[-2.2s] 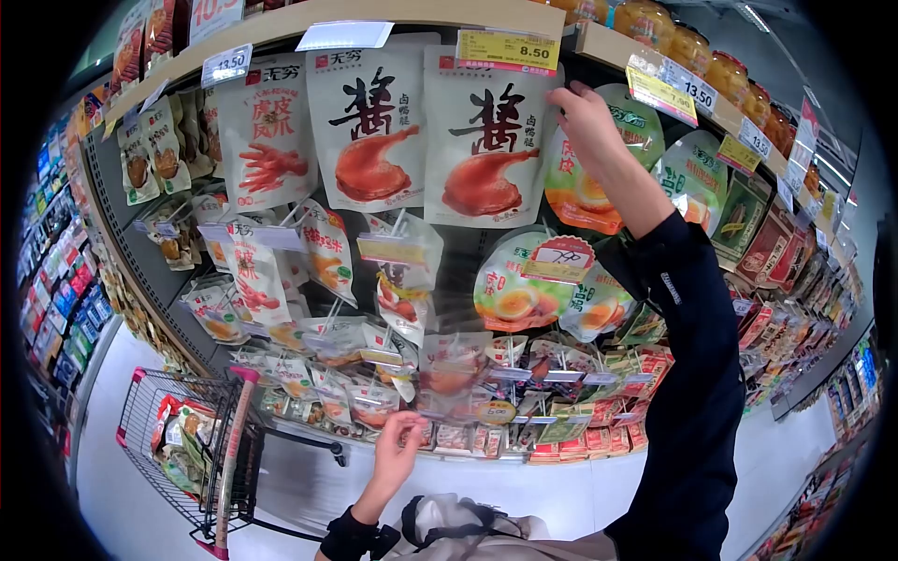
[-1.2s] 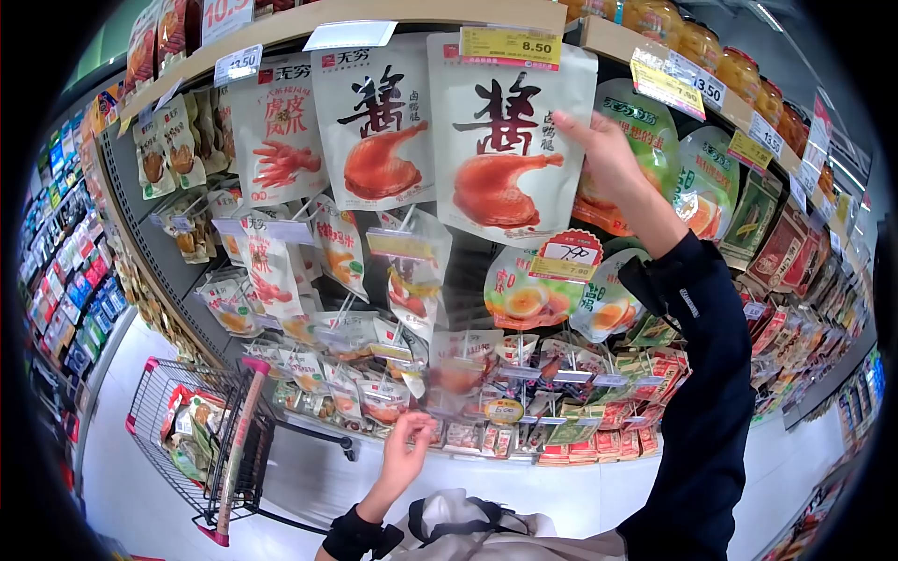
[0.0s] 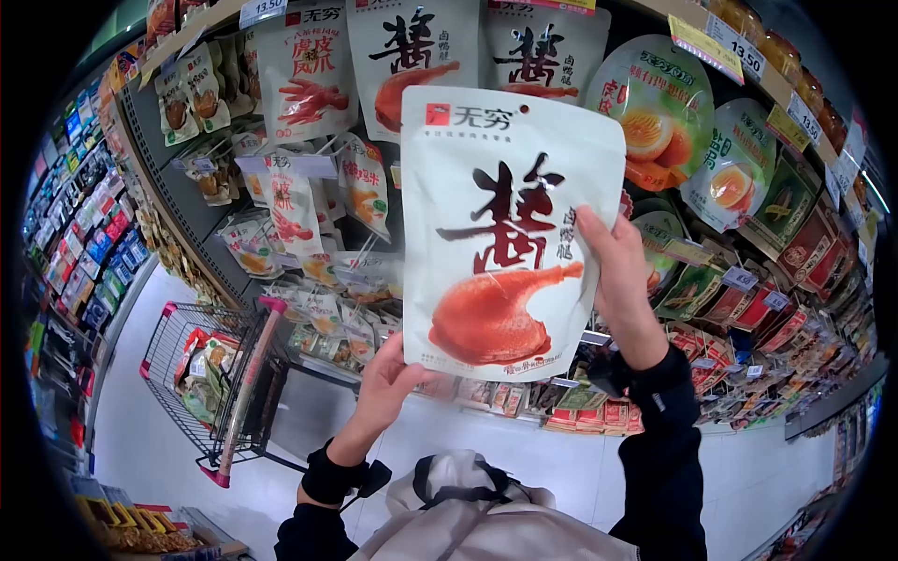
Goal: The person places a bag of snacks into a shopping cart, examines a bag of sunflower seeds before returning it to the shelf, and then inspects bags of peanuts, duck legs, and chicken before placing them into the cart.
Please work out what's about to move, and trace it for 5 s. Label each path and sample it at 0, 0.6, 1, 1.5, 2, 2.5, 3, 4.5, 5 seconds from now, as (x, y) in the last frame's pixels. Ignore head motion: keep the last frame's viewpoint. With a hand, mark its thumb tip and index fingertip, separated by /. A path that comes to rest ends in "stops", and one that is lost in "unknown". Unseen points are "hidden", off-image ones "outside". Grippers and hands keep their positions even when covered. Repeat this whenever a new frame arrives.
large white duck leg pouch: (508, 233) (487, 292) (446, 247) (417, 237) (580, 238) (532, 275) (517, 285) (474, 298) (425, 284)
left hand: (418, 360)/(427, 330) (430, 383)/(436, 378) (406, 354)/(415, 349) (405, 355)/(407, 345) (493, 378)/(507, 352) (427, 381)/(423, 336) (430, 398)/(435, 361) (428, 383)/(425, 354) (390, 377)/(389, 350)
right hand: (582, 210)/(565, 199) (560, 280)/(542, 262) (534, 319)/(521, 283) (507, 337)/(543, 279) (556, 332)/(542, 298) (586, 319)/(558, 293) (577, 317)/(555, 295) (537, 314)/(524, 290) (497, 418)/(479, 388)

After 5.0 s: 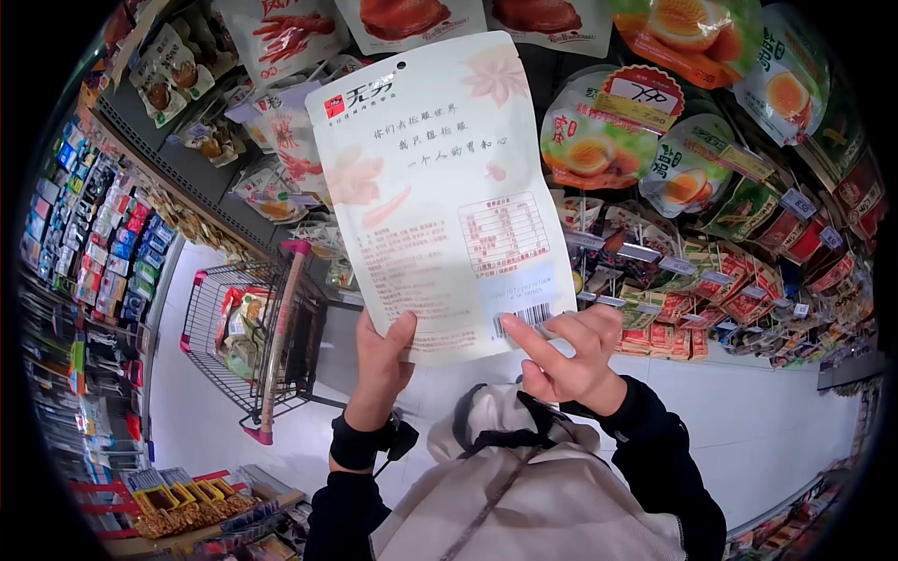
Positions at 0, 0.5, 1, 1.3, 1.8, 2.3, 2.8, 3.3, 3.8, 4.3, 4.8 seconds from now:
large white duck leg pouch: (439, 199) (379, 230) (388, 262) (406, 294) (469, 414) (411, 518) outside outside (218, 556) (156, 470) (129, 405)
left hand: (406, 314)/(406, 282) (356, 339)/(358, 309) (356, 354)/(365, 329) (380, 392)/(385, 363) (458, 505)/(452, 475) outside/(414, 557) outside outside outside (169, 495)/(168, 488) (137, 428)/(137, 423)
right hand: (535, 359)/(511, 324) (483, 365)/(458, 332) (483, 381)/(465, 351) (514, 385)/(529, 324) (553, 474)/(557, 427) (504, 532)/(495, 499) outside/(359, 552) outside (238, 525)/(236, 520) (185, 444)/(186, 439) (182, 398)/(183, 395)

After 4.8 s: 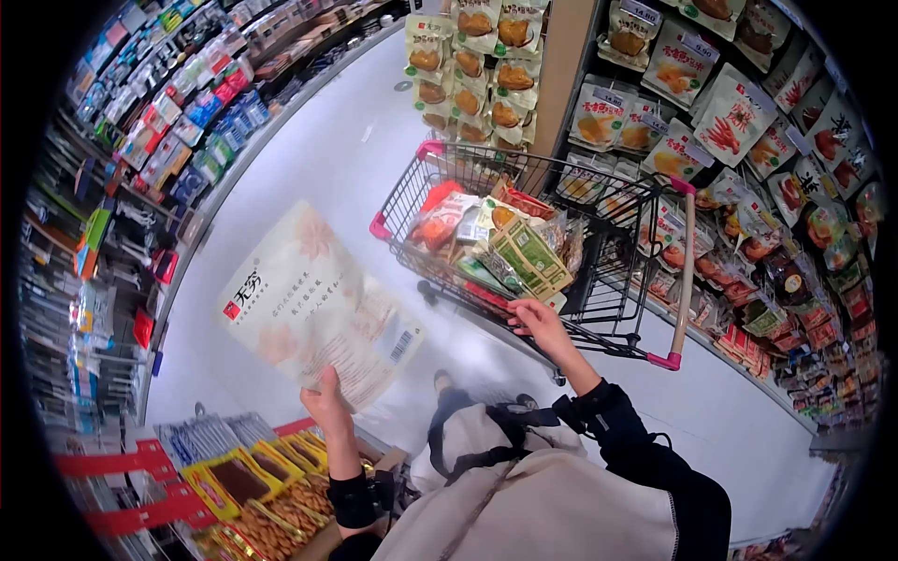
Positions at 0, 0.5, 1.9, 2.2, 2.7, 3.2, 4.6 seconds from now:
large white duck leg pouch: (320, 309) (334, 251) (481, 265) (483, 272) (484, 279) (466, 282) (466, 282)
white and red snack pouch: (442, 222) (442, 222) (442, 222) (442, 222) (442, 222) (442, 222) (429, 199)
left hand: (327, 367)/(318, 353) (320, 289)/(321, 283) (459, 241)/(464, 241) (460, 249)/(458, 247) (453, 255)/(456, 250) (452, 236)/(458, 234) (425, 211)/(425, 208)
right hand: (518, 309)/(509, 305) (500, 311)/(496, 307) (565, 268)/(559, 267) (549, 260)/(542, 261) (523, 222)/(521, 223) (499, 224)/(496, 222) (466, 221)/(464, 223)

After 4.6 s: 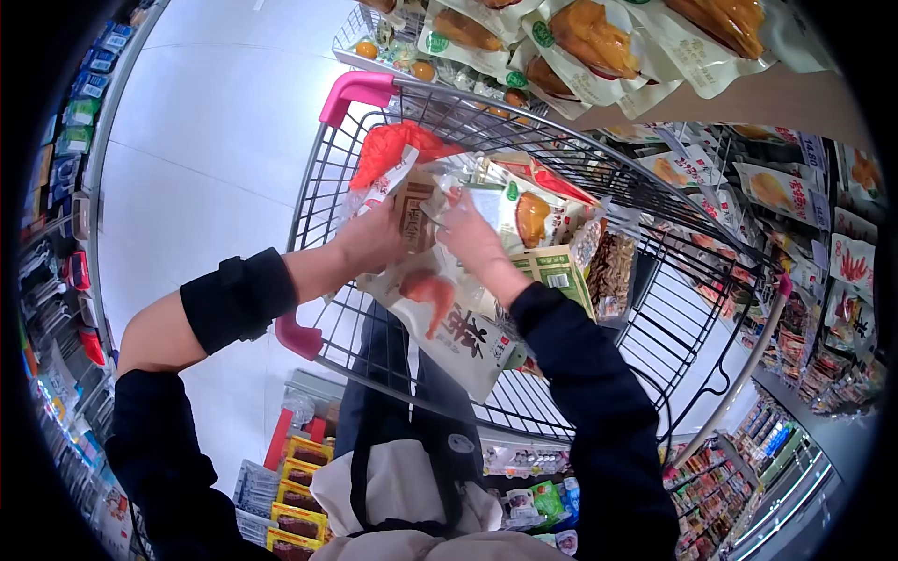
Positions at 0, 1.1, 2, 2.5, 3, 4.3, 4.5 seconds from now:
green pecan bag: (446, 203) (611, 256) (608, 273) (621, 284) (623, 283) (604, 292) (644, 316)
white and red snack pouch: (376, 203) (403, 226) stops
left hand: (375, 254)/(374, 242) (511, 279)/(512, 255) (561, 342)/(562, 289) (553, 352)/(553, 311) (546, 353)/(551, 318) (532, 350)/(532, 311) (460, 274)/(452, 244)
right hand: (454, 238)/(449, 232) (668, 339)/(662, 309) (611, 359)/(597, 326) (563, 364)/(602, 309) (556, 342)/(603, 285) (555, 350)/(612, 293) (586, 368)/(617, 333)

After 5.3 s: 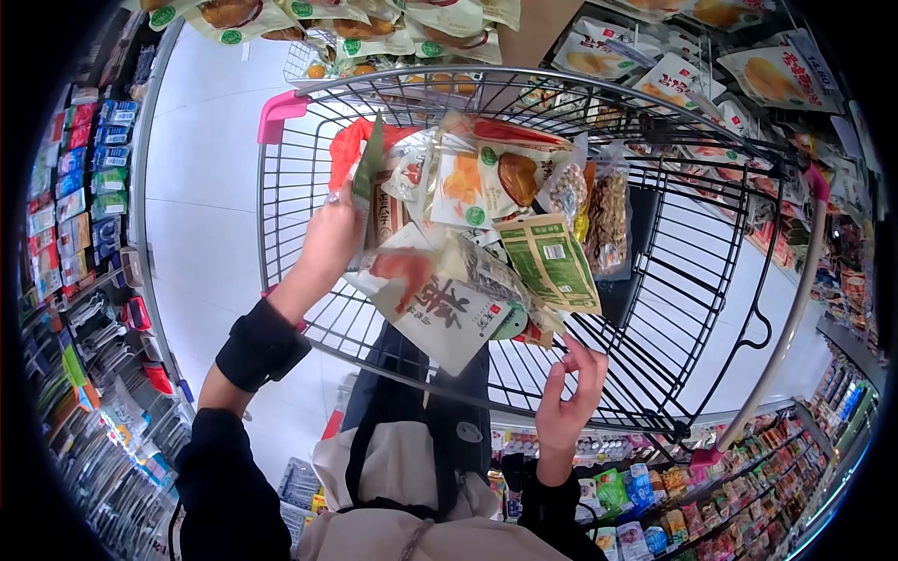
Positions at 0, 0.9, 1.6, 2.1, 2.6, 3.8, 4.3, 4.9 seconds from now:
green pecan bag: (368, 175) (373, 169) (403, 183) stops
small white braised meat pouch: (407, 168) (407, 168) (412, 172) (491, 232) (535, 272) (534, 282) stops
left hand: (355, 211)/(346, 184) (385, 210)/(398, 182) (391, 197)/(384, 198) (426, 293)/(422, 297) (453, 347)/(448, 341) (454, 344)/(443, 348) stops
right hand: (556, 366)/(570, 337) (561, 358)/(564, 337) (558, 362)/(563, 341) (528, 335)/(531, 309) (541, 311)/(544, 293) (532, 311)/(578, 258) stops

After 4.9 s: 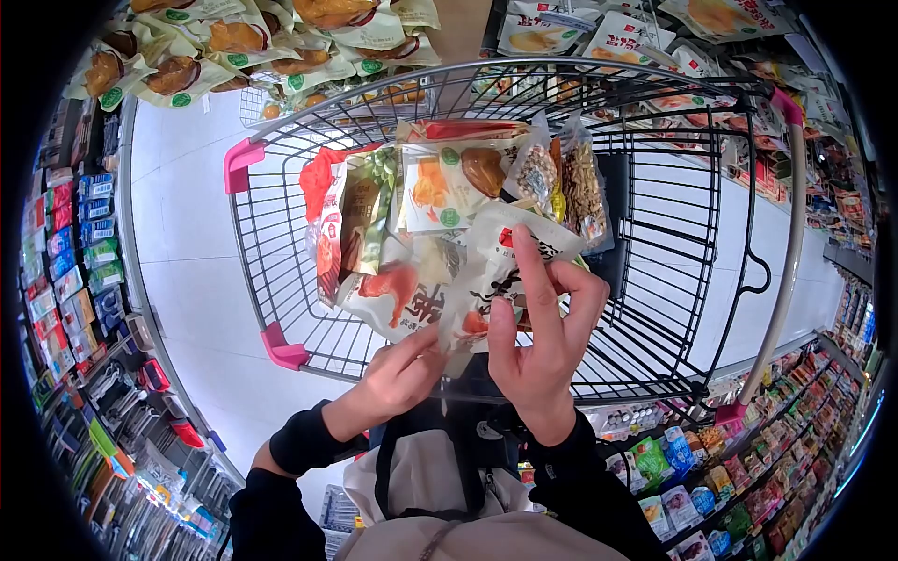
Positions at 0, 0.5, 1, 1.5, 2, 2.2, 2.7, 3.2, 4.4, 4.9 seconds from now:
small white braised meat pouch: (495, 273) (337, 251) (373, 271) (391, 268) (395, 261) (395, 258) hidden hidden hidden hidden
shopping cart with pink corners: (501, 236) (501, 236) (501, 236) (501, 236) (501, 236) (501, 236) (501, 236) (516, 246) (521, 232) (533, 246)
left hand: (442, 353)/(429, 356) (326, 295)/(320, 302) (366, 301)/(358, 296) (377, 312)/(383, 305) (373, 282)/(377, 276) (372, 283)/(373, 281) (385, 279)/(381, 272) (346, 378)/(340, 365) (341, 381)/(330, 372) (340, 476)/(339, 458)
right hand: (501, 301)/(522, 240) (536, 352)/(544, 317) (538, 356)/(547, 322) (532, 353)/(540, 320) (523, 352)/(524, 323) (521, 351)/(520, 326) (553, 372)/(554, 349) (610, 423)/(615, 407) (594, 423)/(602, 408) (624, 472)/(632, 449)

